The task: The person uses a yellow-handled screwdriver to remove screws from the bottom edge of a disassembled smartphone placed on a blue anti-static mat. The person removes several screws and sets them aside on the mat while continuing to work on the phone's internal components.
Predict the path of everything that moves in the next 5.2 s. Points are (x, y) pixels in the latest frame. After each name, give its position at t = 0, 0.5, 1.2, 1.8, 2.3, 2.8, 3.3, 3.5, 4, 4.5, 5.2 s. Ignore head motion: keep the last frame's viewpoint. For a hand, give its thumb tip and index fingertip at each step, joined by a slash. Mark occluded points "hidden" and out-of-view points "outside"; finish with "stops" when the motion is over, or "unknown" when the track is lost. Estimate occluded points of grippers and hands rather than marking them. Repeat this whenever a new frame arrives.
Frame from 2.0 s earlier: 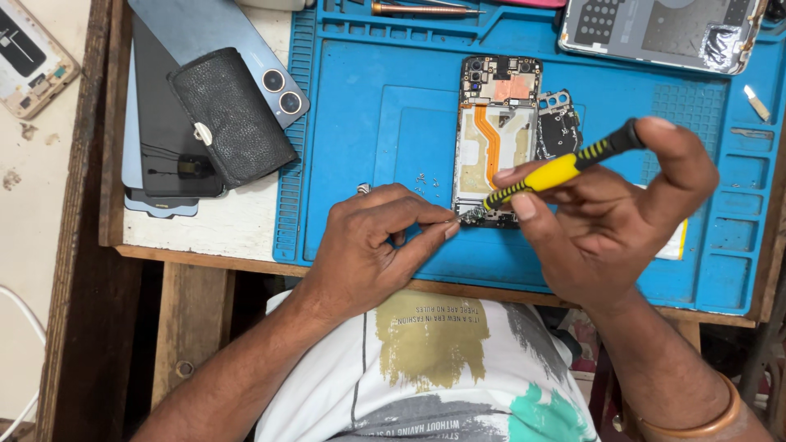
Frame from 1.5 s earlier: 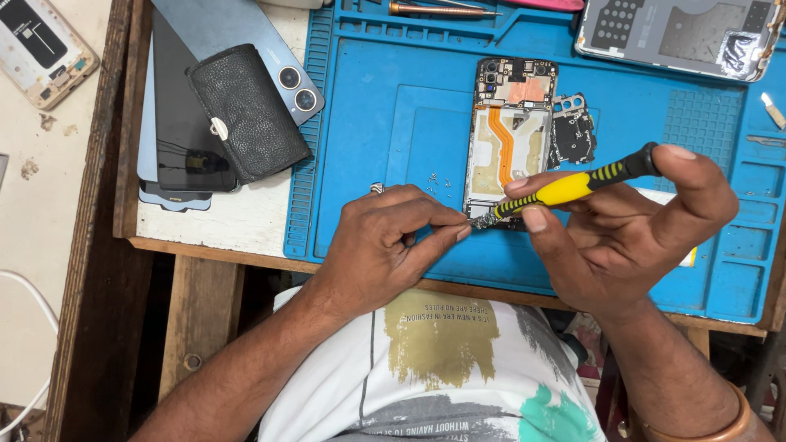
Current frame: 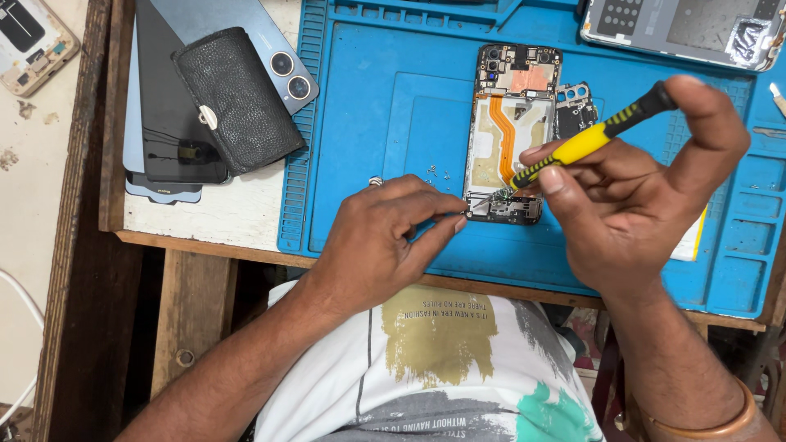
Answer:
yellow and black screwdriver: (580, 145) (583, 155) (566, 173) (566, 192) (564, 188) (560, 189) (554, 197) (553, 195) (562, 164) (544, 164) (542, 164)
left hand: (460, 224)/(461, 211) (460, 225)/(466, 213) (460, 225)/(465, 215) (456, 227)/(460, 205) (457, 223)/(459, 211) (460, 225)/(462, 212) (460, 225)/(463, 212) (461, 225)/(464, 210) (463, 238)/(464, 216) (458, 243)/(463, 220) (460, 243)/(465, 220)
right hand: (559, 172)/(669, 101) (558, 183)/(666, 108) (537, 195)/(623, 122) (532, 207)/(650, 165) (534, 202)/(659, 161) (527, 205)/(648, 155) (519, 213)/(625, 176) (521, 213)/(638, 174) (540, 183)/(650, 140) (523, 179)/(616, 130) (520, 180)/(608, 130)

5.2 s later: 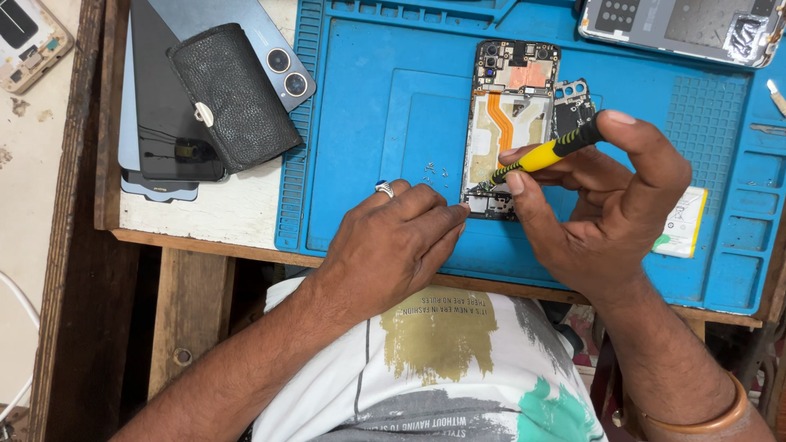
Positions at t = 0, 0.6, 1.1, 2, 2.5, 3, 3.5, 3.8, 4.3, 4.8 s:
yellow and black screwdriver: (540, 157) (534, 162) (529, 171) (516, 160) (510, 162) (505, 164) (514, 164) (516, 157) (513, 161) (504, 160)
right hand: (519, 174)/(607, 121) (514, 178)/(600, 130) (510, 187)/(585, 141) (493, 184)/(567, 115) (479, 188)/(552, 119) (482, 188)/(539, 129) (479, 183)/(571, 133) (481, 181)/(574, 125) (481, 186)/(557, 119) (481, 190)/(544, 126)

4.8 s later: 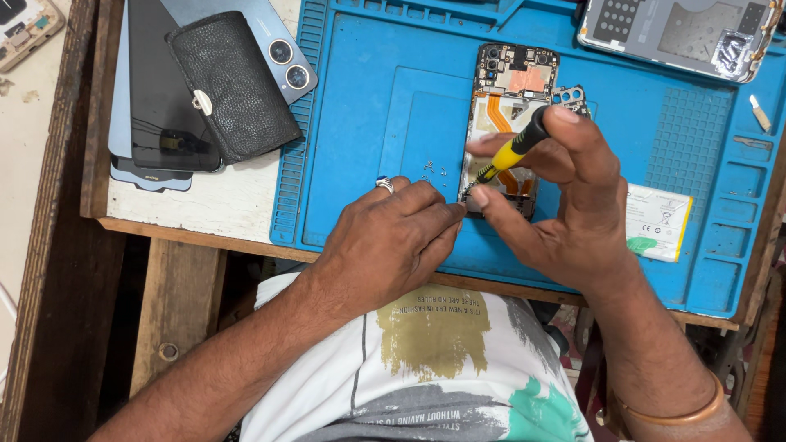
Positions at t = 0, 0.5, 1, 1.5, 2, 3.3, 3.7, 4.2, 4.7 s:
yellow and black screwdriver: (507, 156) (510, 155) (510, 159) (503, 168) (488, 141) (521, 151) (510, 156) (496, 172) (506, 164)
disassembled smartphone with orange ribbon cable: (508, 131) (508, 132) (507, 133) (507, 123) (520, 122) (520, 122) (489, 132) stops
left hand: (455, 234)/(460, 213) (456, 233)/(461, 213) (454, 233)/(459, 213) (452, 231)/(454, 218) (446, 169)/(452, 162) (454, 235)/(438, 228) (450, 222)/(429, 215) stops
right hand: (481, 186)/(551, 122) (482, 182)/(543, 107) (479, 186)/(551, 118) (484, 199)/(543, 148) (463, 154)/(487, 92) (484, 182)/(572, 103) (494, 190)/(557, 112) (470, 183)/(539, 150) (480, 182)/(553, 130)

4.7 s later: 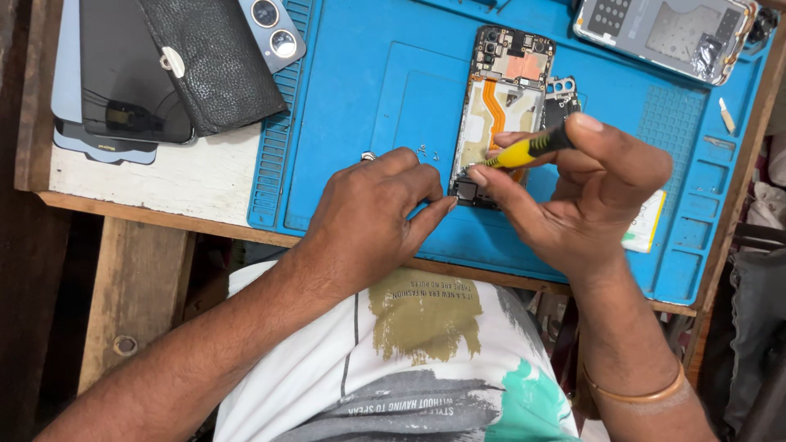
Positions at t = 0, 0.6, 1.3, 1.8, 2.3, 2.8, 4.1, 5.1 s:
yellow and black screwdriver: (516, 153) (525, 136) (512, 151) (530, 131) (512, 152) (536, 142) (673, 152) (623, 166)
left hand: (450, 209)/(427, 204) (451, 208)/(428, 203) (448, 210)/(430, 203) (448, 212)/(429, 203) (445, 213)/(432, 209) (450, 216)/(436, 207) (462, 214)/(459, 181) (455, 214)/(469, 190)
right hand: (484, 172)/(572, 122) (497, 165)/(589, 89) (469, 168)/(558, 117) (480, 162)/(596, 91) (486, 173)/(564, 116) (473, 148)/(605, 100) (609, 171)/(772, 147) (577, 178)/(716, 144)

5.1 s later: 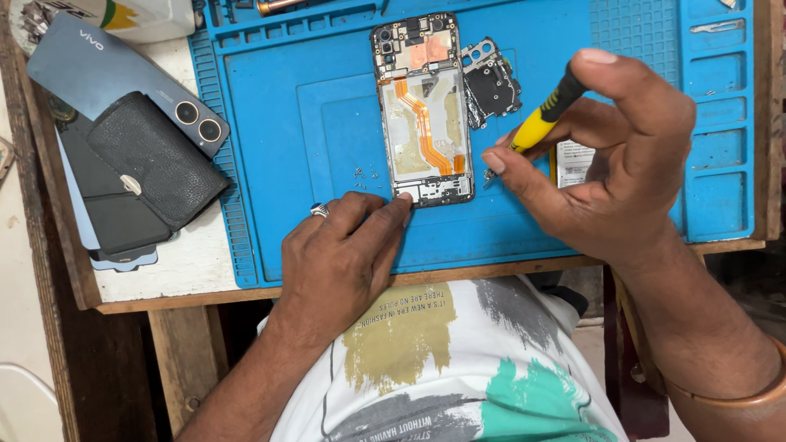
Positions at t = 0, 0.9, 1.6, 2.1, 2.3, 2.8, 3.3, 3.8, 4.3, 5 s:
yellow and black screwdriver: (533, 130) (462, 110) (435, 100) (555, 107) (523, 125) (542, 140) (502, 168) (491, 179) (526, 134) (529, 123)
left hand: (403, 226)/(404, 200) (325, 194)/(316, 171) (320, 189)/(319, 169) (423, 234)/(412, 213) (421, 232)/(414, 215) (411, 224)/(412, 204) (409, 223)/(411, 209) (408, 226)/(411, 211) (410, 228)/(405, 203) (430, 216)/(428, 199)
right hand: (507, 152)/(603, 80) (451, 143)/(509, 36) (431, 122)/(472, 43) (510, 143)/(658, 31) (480, 149)/(611, 47) (490, 165)/(563, 88) (460, 193)/(540, 100) (453, 199)/(539, 113) (497, 168)/(600, 64) (504, 152)/(585, 42)

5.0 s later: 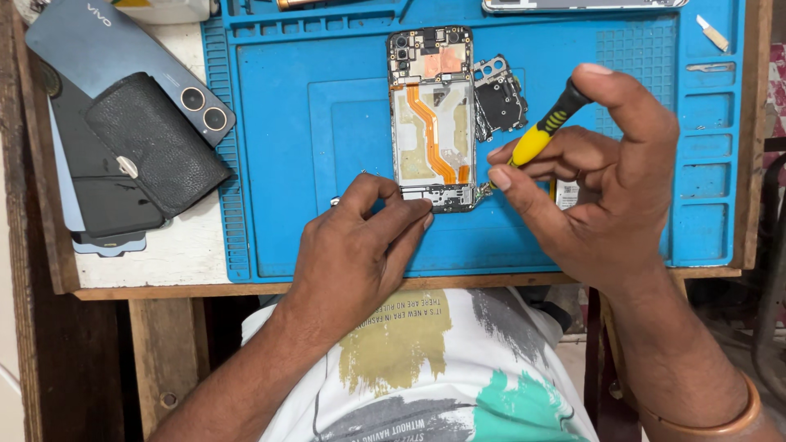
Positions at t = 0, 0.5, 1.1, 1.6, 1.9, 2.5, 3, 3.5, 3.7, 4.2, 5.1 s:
yellow and black screwdriver: (532, 145) (547, 136) (557, 137) (529, 158) (531, 163) (535, 155) (516, 150) (500, 148) (499, 148) (497, 144) (480, 174)
disassembled smartphone with orange ribbon cable: (431, 120) (434, 118) (433, 134) (435, 144) (436, 140) (407, 128) (385, 123) (387, 131) (390, 131) stops
left hand: (425, 226)/(425, 209) (433, 223)/(429, 197) (417, 235)/(427, 203) (424, 249)/(422, 218) (442, 239)/(432, 202) (438, 232)/(416, 198) (411, 231)/(388, 202) (419, 234)/(404, 199) stops
right hand: (504, 170)/(592, 75) (521, 163)/(612, 75) (536, 164)/(620, 86) (506, 181)/(592, 92) (503, 188)/(589, 97) (511, 176)/(608, 99) (499, 173)/(569, 97) (480, 174)/(557, 80) (472, 171)/(551, 82) (477, 169)/(549, 74) (460, 191)/(524, 122)

